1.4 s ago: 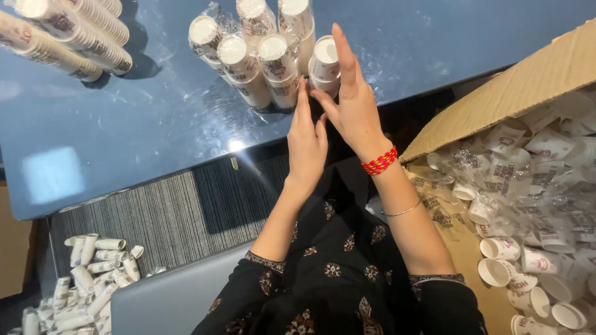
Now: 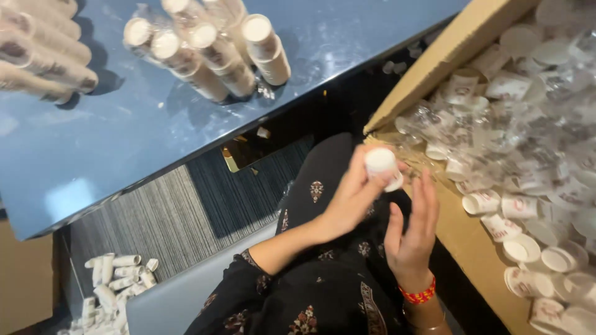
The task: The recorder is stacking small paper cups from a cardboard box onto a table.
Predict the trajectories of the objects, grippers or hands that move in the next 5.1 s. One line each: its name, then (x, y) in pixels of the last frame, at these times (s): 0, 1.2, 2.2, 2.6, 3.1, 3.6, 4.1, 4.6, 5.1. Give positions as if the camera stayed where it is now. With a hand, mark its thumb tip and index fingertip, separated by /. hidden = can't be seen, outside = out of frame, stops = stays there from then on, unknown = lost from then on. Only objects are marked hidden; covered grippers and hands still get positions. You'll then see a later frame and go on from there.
tall stack of paper cups: (266, 51) (266, 51) (266, 51) (266, 51) (266, 51) (266, 51) (266, 51) (263, 46) (271, 76)
clear printed plastic sleeve: hidden (386, 162) (323, 141) (314, 142) (305, 139) (237, 44) (262, 51) (254, 53) (263, 74)
left hand: (388, 173)/(388, 151) (270, 40)/(237, 1) (291, 110)/(296, 96) (275, 104)/(275, 101) (265, 99)/(273, 99) (208, 55)/(199, 28) (231, 77)/(221, 31) (253, 81)/(249, 48) (246, 70)/(251, 60)
right hand: (397, 205)/(409, 179) (397, 190)/(406, 174) (319, 86)/(310, 81) (315, 69)/(279, 96) (306, 71)/(304, 71) (251, 23)/(241, 17) (270, 30)/(263, 26) (279, 38)/(278, 42) (283, 49)/(283, 48)

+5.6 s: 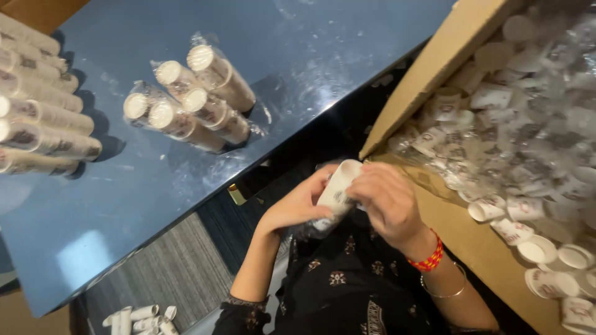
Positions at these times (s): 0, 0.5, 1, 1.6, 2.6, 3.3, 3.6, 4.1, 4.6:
tall stack of paper cups: (337, 194) (398, 230) (396, 216) (401, 219) (398, 203) (364, 196) (235, 170) (163, 143) (153, 151)
clear printed plastic sleeve: (333, 197) (390, 227) (394, 213) (407, 213) (396, 201) (361, 193) (234, 170) (162, 142) (150, 151)
left hand: (334, 215)/(349, 172) (404, 241)/(407, 223) (411, 230)/(408, 201) (421, 236)/(402, 187) (413, 232)/(404, 172) (406, 223)/(391, 192) (256, 172)/(221, 170) (189, 162)/(156, 154) (216, 204)/(196, 213)
right hand: (352, 192)/(355, 188) (380, 264)/(395, 226) (414, 234)/(412, 229) (433, 235)/(437, 231) (392, 224)/(394, 219) (390, 243)/(418, 217) (367, 218)/(395, 190) (424, 209)/(463, 185) (494, 206)/(520, 188)

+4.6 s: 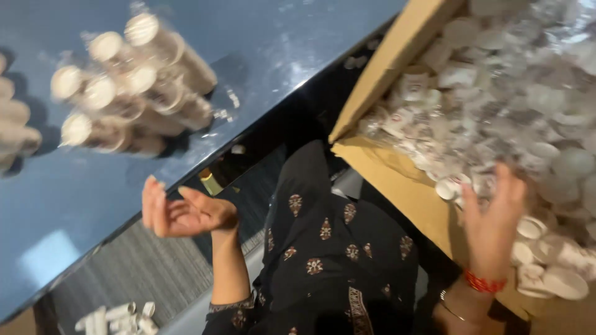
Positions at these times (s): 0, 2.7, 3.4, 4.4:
clear printed plastic sleeve: hidden (494, 84) (543, 118) (435, 155)
left hand: (182, 184)/(159, 192) (391, 180)/(397, 173) (408, 204)/(418, 195) (402, 185)/(406, 176)
right hand: (471, 185)/(497, 166) outside (537, 141)/(585, 111) (523, 209)/(582, 210)

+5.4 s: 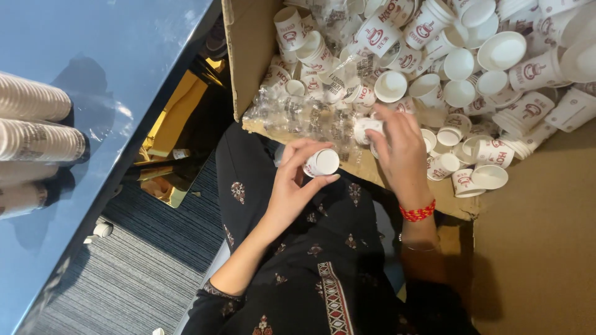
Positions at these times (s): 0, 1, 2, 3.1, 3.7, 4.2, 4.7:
short stack of printed paper cups: (322, 163) (342, 141) (335, 130) (324, 134) (334, 140) (340, 151) (331, 136)
red-printed paper cup: (368, 130) (434, 126) hidden hidden hidden hidden hidden
red-printed paper cup: hidden (390, 147) (390, 142) (385, 122) hidden hidden hidden
red-printed paper cup: hidden hidden hidden hidden (420, 126) (360, 149) hidden
left hand: (335, 179)/(328, 146) (334, 146)/(338, 125) (320, 140)/(317, 117) (310, 145)/(306, 123) (319, 150)/(316, 129) (326, 155)/(325, 132) (314, 144)/(312, 126)
right hand: (368, 135)/(372, 113) (425, 128)/(447, 111) (381, 145)/(396, 136) (380, 139)/(386, 113) (395, 131)/(420, 105) (354, 157)/(366, 130) (356, 144)/(376, 122)

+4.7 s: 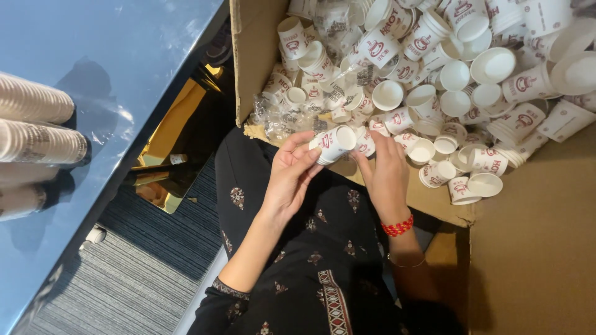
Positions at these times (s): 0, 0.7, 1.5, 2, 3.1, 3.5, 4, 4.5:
short stack of printed paper cups: (332, 144) (335, 154) (345, 155) (342, 150) (342, 148) (351, 157) (337, 156) (354, 174)
red-printed paper cup: hidden (385, 132) (359, 153) hidden hidden hidden hidden hidden
red-printed paper cup: hidden hidden hidden (456, 149) (382, 146) (377, 156) hidden hidden
left hand: (315, 151)/(313, 134) (320, 159)/(319, 140) (333, 163)/(331, 143) (329, 158)/(327, 137) (332, 163)/(324, 144) (345, 175)/(341, 142) (348, 176)/(344, 143) (362, 192)/(361, 162)
right hand: (356, 152)/(376, 131) (377, 124)/(385, 108) (355, 165)/(365, 136) (448, 163)/(468, 138) (372, 161)/(392, 133) (372, 172)/(380, 140) (377, 143)/(383, 121) (383, 138)/(390, 136)

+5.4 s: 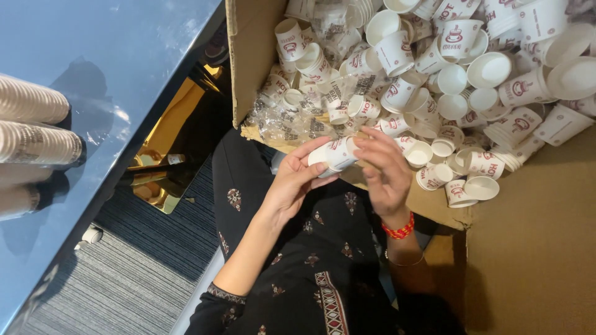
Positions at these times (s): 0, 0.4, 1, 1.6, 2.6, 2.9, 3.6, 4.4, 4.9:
red-printed paper cup: hidden hidden hidden hidden (370, 161) (431, 177) (431, 145) hidden hidden
red-printed paper cup: hidden hidden hidden hidden hidden hidden hidden (354, 140) (401, 137)
left hand: (326, 165)/(330, 139) (333, 164)/(337, 144) (324, 158)/(327, 140) (326, 159)/(329, 141) (350, 178)/(344, 143) (344, 175)/(341, 142) (346, 179)/(346, 145) (345, 173)/(337, 143) (347, 175)/(338, 145)
right hand: (362, 158)/(364, 141) (381, 103)/(404, 103) (416, 136)/(435, 118) (410, 133)/(447, 111) (363, 171)/(382, 145) (421, 169)/(441, 156) (421, 142)/(440, 135) (358, 156)/(361, 127) (404, 142)/(420, 117)

